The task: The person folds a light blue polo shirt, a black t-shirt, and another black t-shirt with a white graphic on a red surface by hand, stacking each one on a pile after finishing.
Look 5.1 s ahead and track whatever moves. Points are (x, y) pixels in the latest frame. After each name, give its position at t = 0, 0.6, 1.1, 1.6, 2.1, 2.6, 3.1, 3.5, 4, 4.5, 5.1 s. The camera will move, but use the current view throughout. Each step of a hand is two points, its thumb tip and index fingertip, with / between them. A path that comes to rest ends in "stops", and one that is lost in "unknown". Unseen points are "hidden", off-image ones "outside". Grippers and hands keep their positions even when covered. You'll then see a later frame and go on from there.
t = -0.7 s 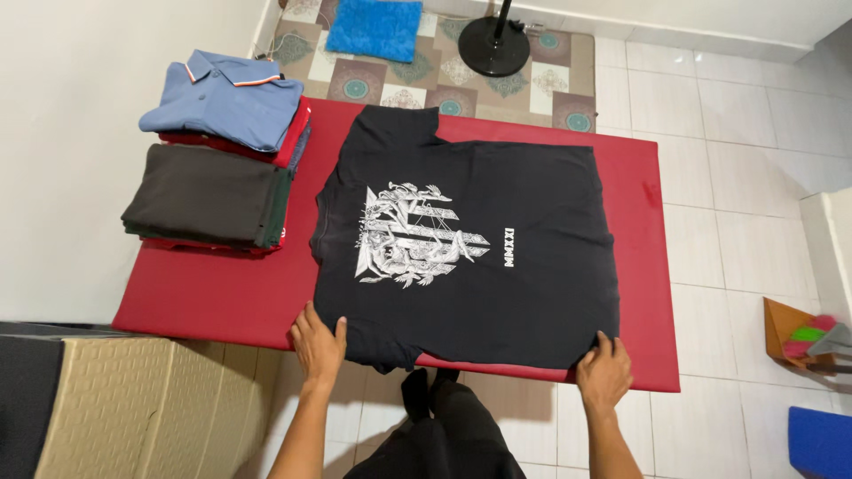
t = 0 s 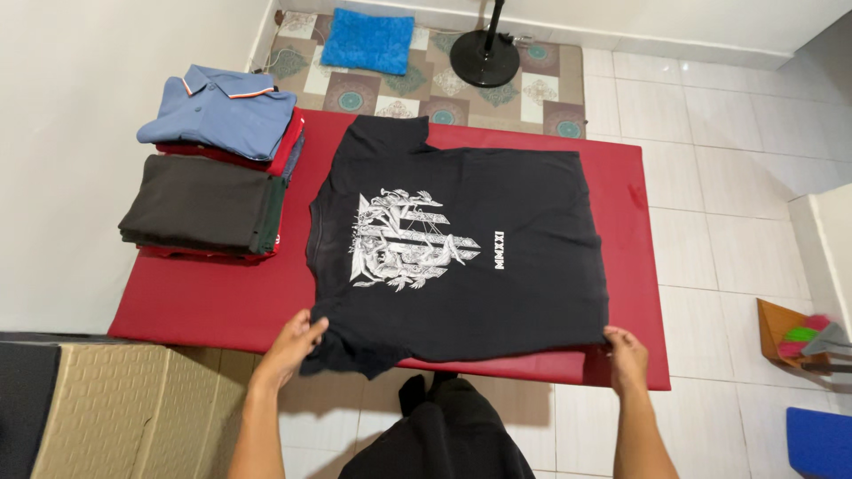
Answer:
black t-shirt with white graphic: (459, 247) (452, 225) (452, 219) (437, 214) (435, 210) (433, 205) (437, 213) (438, 211) (448, 212) (440, 211) (443, 197)
left hand: (325, 325)/(315, 316) (321, 253)/(323, 256) (337, 269)/(309, 246) (316, 245)/(316, 240) (322, 284)/(302, 277) (300, 289)/(294, 273) (410, 278)/(394, 245) (387, 275)/(347, 239) (359, 296)/(316, 263) (354, 296)/(322, 263) (343, 190)/(350, 178)
right hand: (609, 328)/(606, 324) (589, 268)/(589, 276) (485, 252)/(484, 245) (375, 258)/(377, 255) (419, 242)/(422, 228) (427, 246)/(431, 230) (467, 275)/(478, 248) (557, 276)/(565, 252) (397, 263)/(384, 237) (341, 255)/(324, 235) (388, 203)/(396, 193)

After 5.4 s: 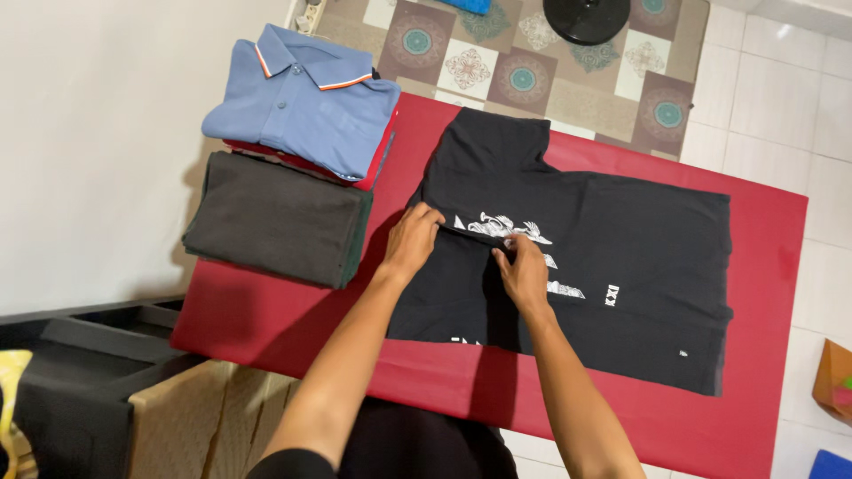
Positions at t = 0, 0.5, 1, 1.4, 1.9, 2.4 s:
black t-shirt with white graphic: (562, 258) (544, 281) (547, 298) (540, 283) (542, 279) (526, 320)
left hand: (433, 224)/(439, 220) (392, 348)/(397, 340) (433, 364)/(435, 334) (397, 320)/(343, 309) (399, 314)/(360, 299) (383, 372)/(340, 354)
right hand: (495, 249)/(510, 246) (480, 347)/(474, 338) (482, 368)/(475, 345) (658, 366)/(696, 366) (685, 373)/(704, 389) (679, 413)/(687, 428)

